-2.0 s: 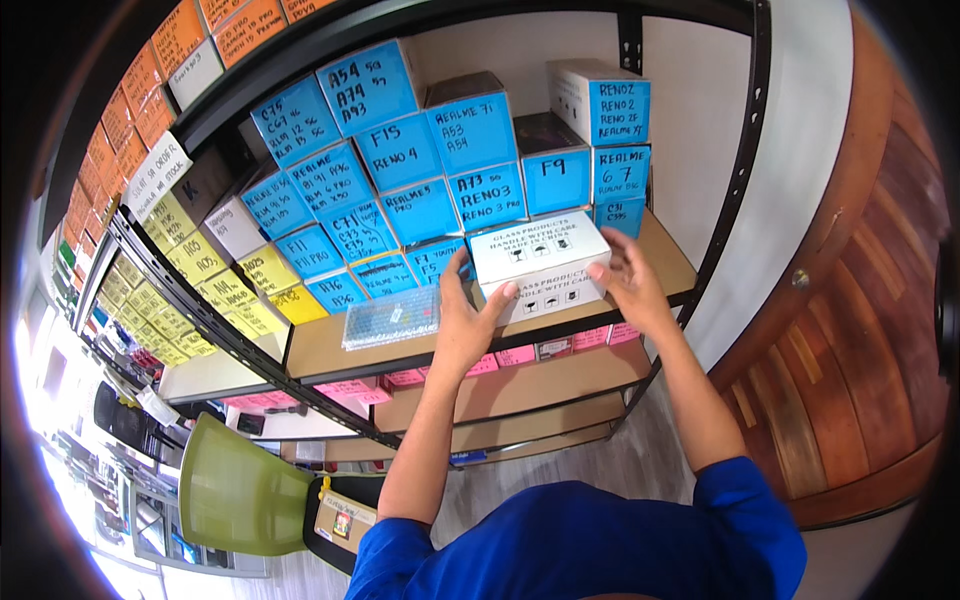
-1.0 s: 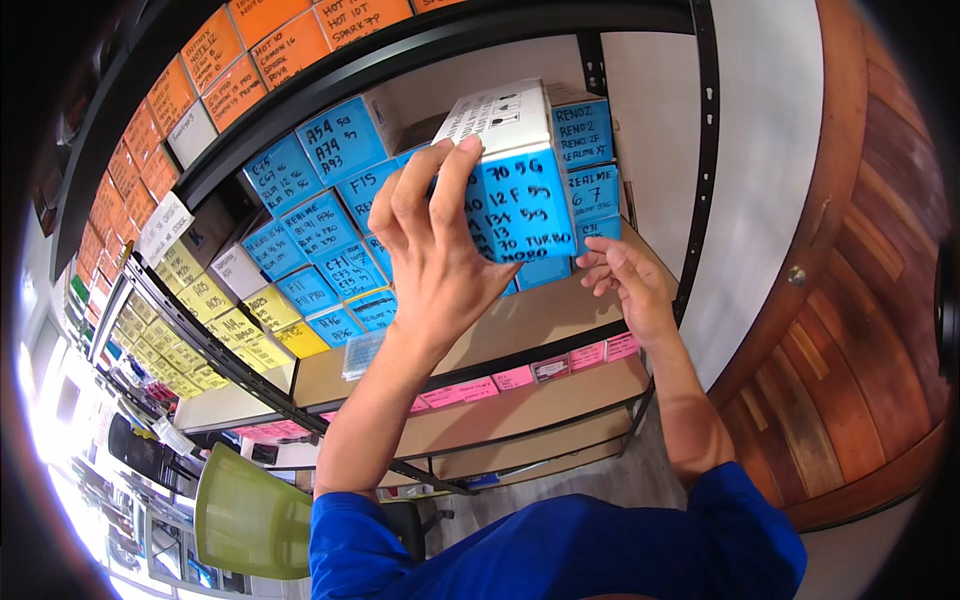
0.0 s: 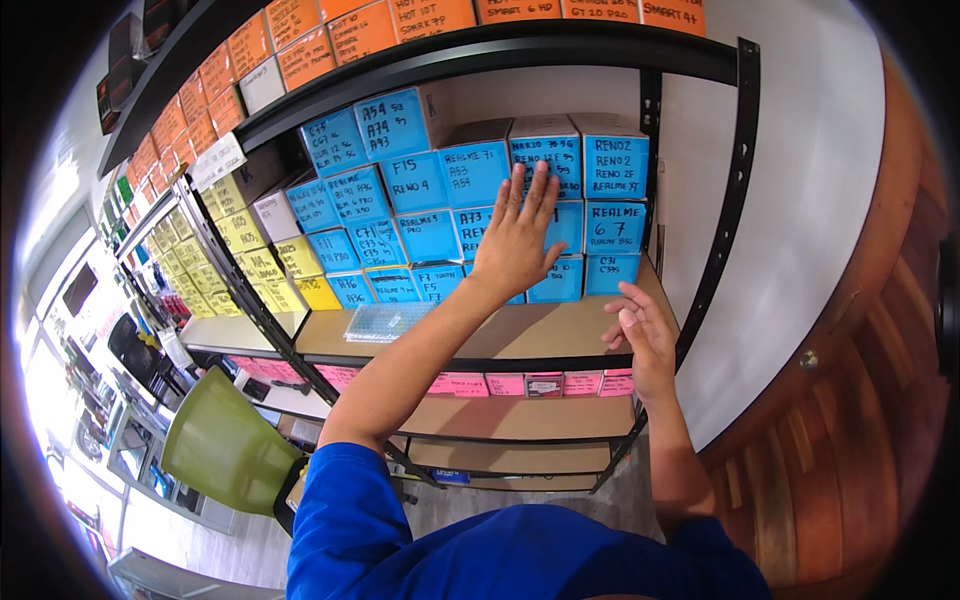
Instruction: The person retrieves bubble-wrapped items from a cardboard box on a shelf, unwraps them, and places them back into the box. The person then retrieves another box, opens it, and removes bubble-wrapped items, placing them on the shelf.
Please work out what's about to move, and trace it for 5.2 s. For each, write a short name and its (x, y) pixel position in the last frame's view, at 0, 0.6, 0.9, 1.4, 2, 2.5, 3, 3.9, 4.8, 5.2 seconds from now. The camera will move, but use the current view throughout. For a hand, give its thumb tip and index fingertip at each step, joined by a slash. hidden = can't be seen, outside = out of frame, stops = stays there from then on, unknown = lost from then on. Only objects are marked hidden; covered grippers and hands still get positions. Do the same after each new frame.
white box with blue A54/A74/A93 label: (399, 123) (401, 125) (415, 118) (474, 134) (532, 288) (539, 298) (548, 126) (534, 103) (534, 103) hidden
purple holographic box with blue label: (333, 142) (333, 142) (333, 142) (333, 142) (333, 142) (333, 142) (333, 142) (333, 142) (353, 243) (489, 400)
left hand: (565, 244)/(554, 179) (405, 169)/(392, 86) (413, 154)/(394, 81) (489, 182)/(457, 91) (480, 391)/(424, 276) (497, 352)/(491, 242) (520, 180)/(527, 97) (530, 149)/(491, 71) (336, 312)/(283, 259) (450, 434)/(450, 387)
right hand: (628, 312)/(619, 288) (562, 341)/(558, 314) (534, 350)/(533, 323) (558, 366)/(553, 343) (593, 331)/(549, 285) (611, 316)/(551, 290) (621, 389)/(584, 374) (578, 419)/(554, 415) (469, 371)/(470, 309) (542, 401)/(504, 380)

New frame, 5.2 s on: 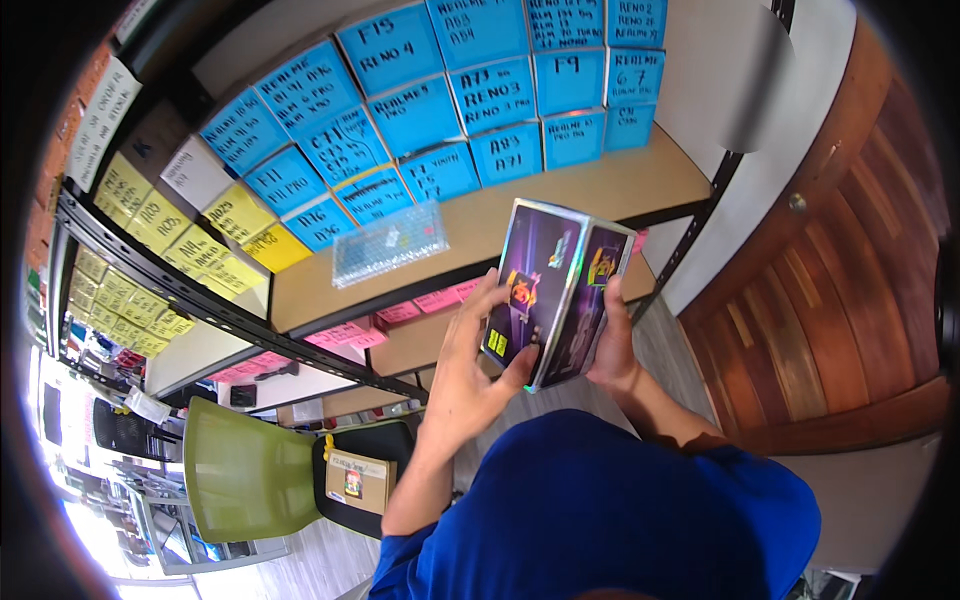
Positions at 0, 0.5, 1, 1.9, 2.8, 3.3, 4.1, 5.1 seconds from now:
purple holographic box with blue label: (552, 294) (588, 337) (608, 351) (661, 343) (656, 344) (541, 292) (533, 173) (534, 177)
stack of bubble-wrapped phone screens: hidden hidden (609, 349) (631, 337) (545, 335) (471, 331) (432, 349) (434, 383)
left hand: (530, 352)/(505, 295) (544, 385)/(541, 309) (502, 339)/(500, 285) (635, 370)/(620, 311) (647, 389)/(643, 334) (498, 352)/(491, 320) (435, 366)/(442, 335) (369, 431)/(431, 364)
right hand: (617, 276)/(554, 266) (626, 339)/(595, 319) (673, 337)/(618, 314) (703, 357)/(665, 329) (688, 387)/(696, 295) (593, 258)/(556, 232) (561, 193)/(600, 141) (477, 387)/(471, 358)

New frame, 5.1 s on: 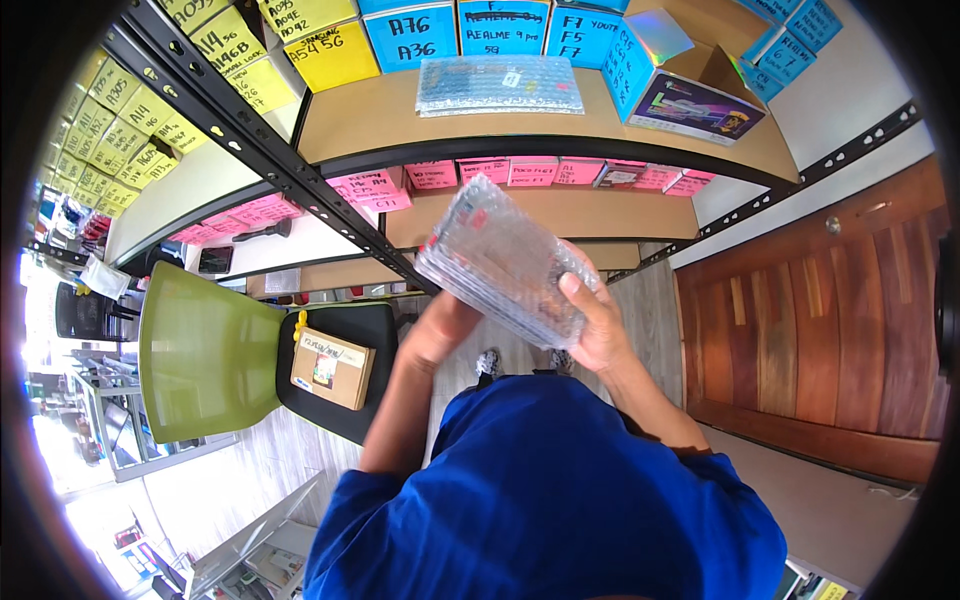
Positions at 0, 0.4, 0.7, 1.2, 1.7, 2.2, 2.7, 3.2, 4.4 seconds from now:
stack of bubble-wrapped phone screens: (506, 264) (457, 291) (469, 288) (500, 272) (531, 271) (544, 272) (543, 274) (556, 276) (535, 270)
left hand: (423, 313)/(490, 242) (447, 309)/(465, 279) (438, 311)/(459, 280) (476, 291)/(491, 256) (508, 284)/(519, 258) (502, 276)/(522, 256) (501, 271)/(525, 252) (522, 275)/(540, 263) (495, 248)/(550, 231)
right hand: (564, 281)/(550, 246) (489, 316)/(498, 280) (517, 289)/(508, 267) (631, 268)/(606, 252) (638, 288)/(617, 265) (601, 285)/(584, 265) (595, 284)/(583, 266) (606, 283)/(593, 271) (656, 277)/(622, 262)

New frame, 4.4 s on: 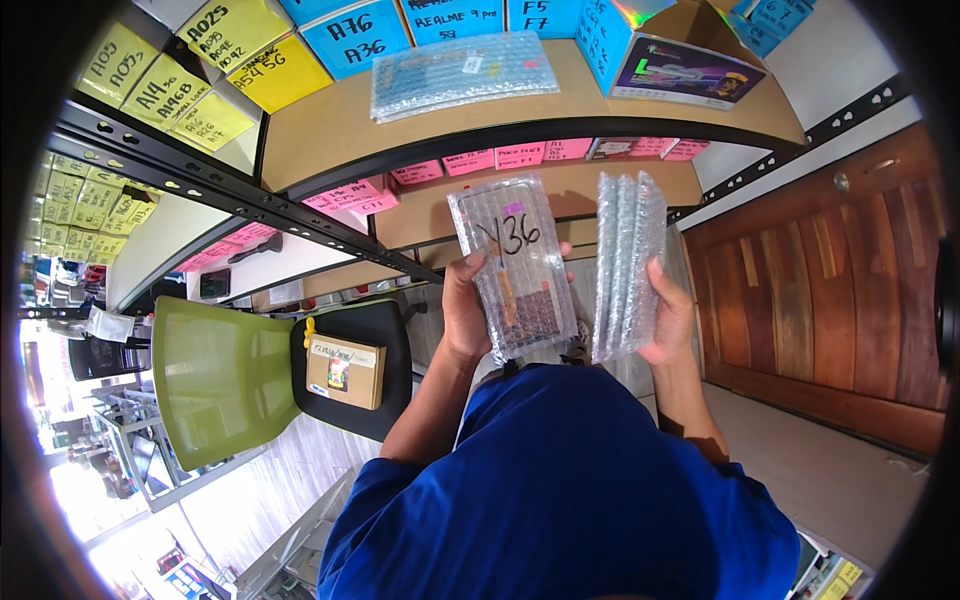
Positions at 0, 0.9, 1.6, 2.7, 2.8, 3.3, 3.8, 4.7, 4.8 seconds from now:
stack of bubble-wrapped phone screens: (525, 267) (508, 262) (559, 262) (581, 250) (583, 251) (586, 262) (576, 261) (568, 258) (567, 255)
left hand: (477, 252)/(538, 222) (454, 246)/(518, 219) (467, 231)/(513, 221) (480, 236)/(503, 219) (479, 237)/(504, 218) (526, 252)/(527, 236) (531, 262)/(535, 249) (525, 267)/(522, 244) (521, 266)/(520, 243)
right hand: (657, 261)/(620, 246) (667, 251)/(633, 233) (636, 261)/(600, 239) (662, 254)/(628, 228) (663, 257)/(628, 229) (636, 273)/(615, 242) (636, 271)/(613, 242) (628, 261)/(605, 235) (631, 259)/(608, 233)

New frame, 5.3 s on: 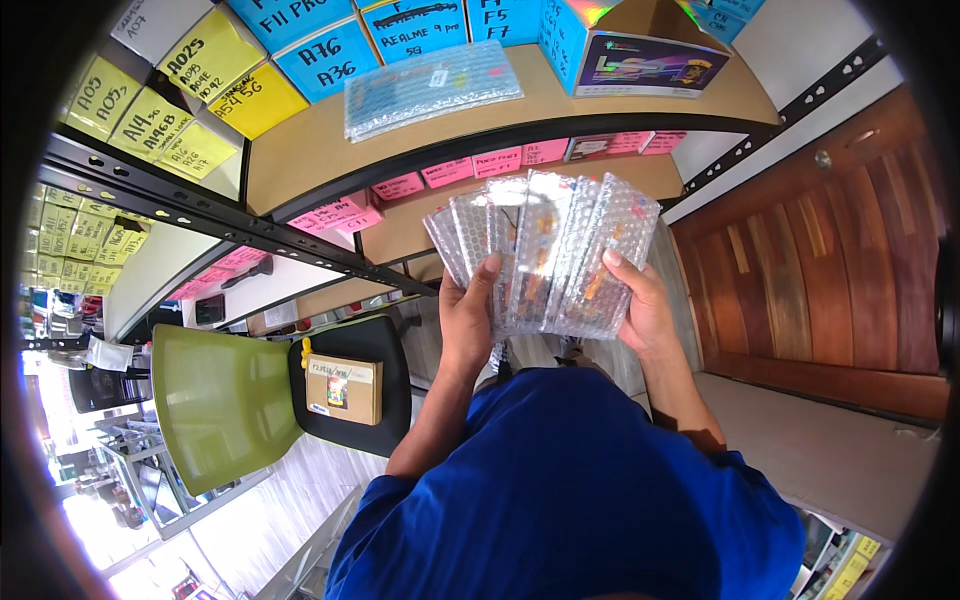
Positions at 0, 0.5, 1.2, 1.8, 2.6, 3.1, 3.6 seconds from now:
stack of bubble-wrapped phone screens: (543, 253) (544, 251) (543, 263) (537, 257) (540, 262) (530, 263) (529, 270)
left hand: (491, 259)/(490, 242) (485, 262)/(490, 243) (486, 266)/(492, 246) (499, 273)/(491, 249) (513, 284)/(497, 253) (501, 281)/(486, 249) (515, 289)/(497, 255)
right hand: (613, 255)/(591, 238) (625, 254)/(599, 233) (603, 261)/(583, 241) (639, 252)/(613, 229) (629, 255)/(605, 237) (628, 262)/(610, 231) (579, 269)/(568, 251)

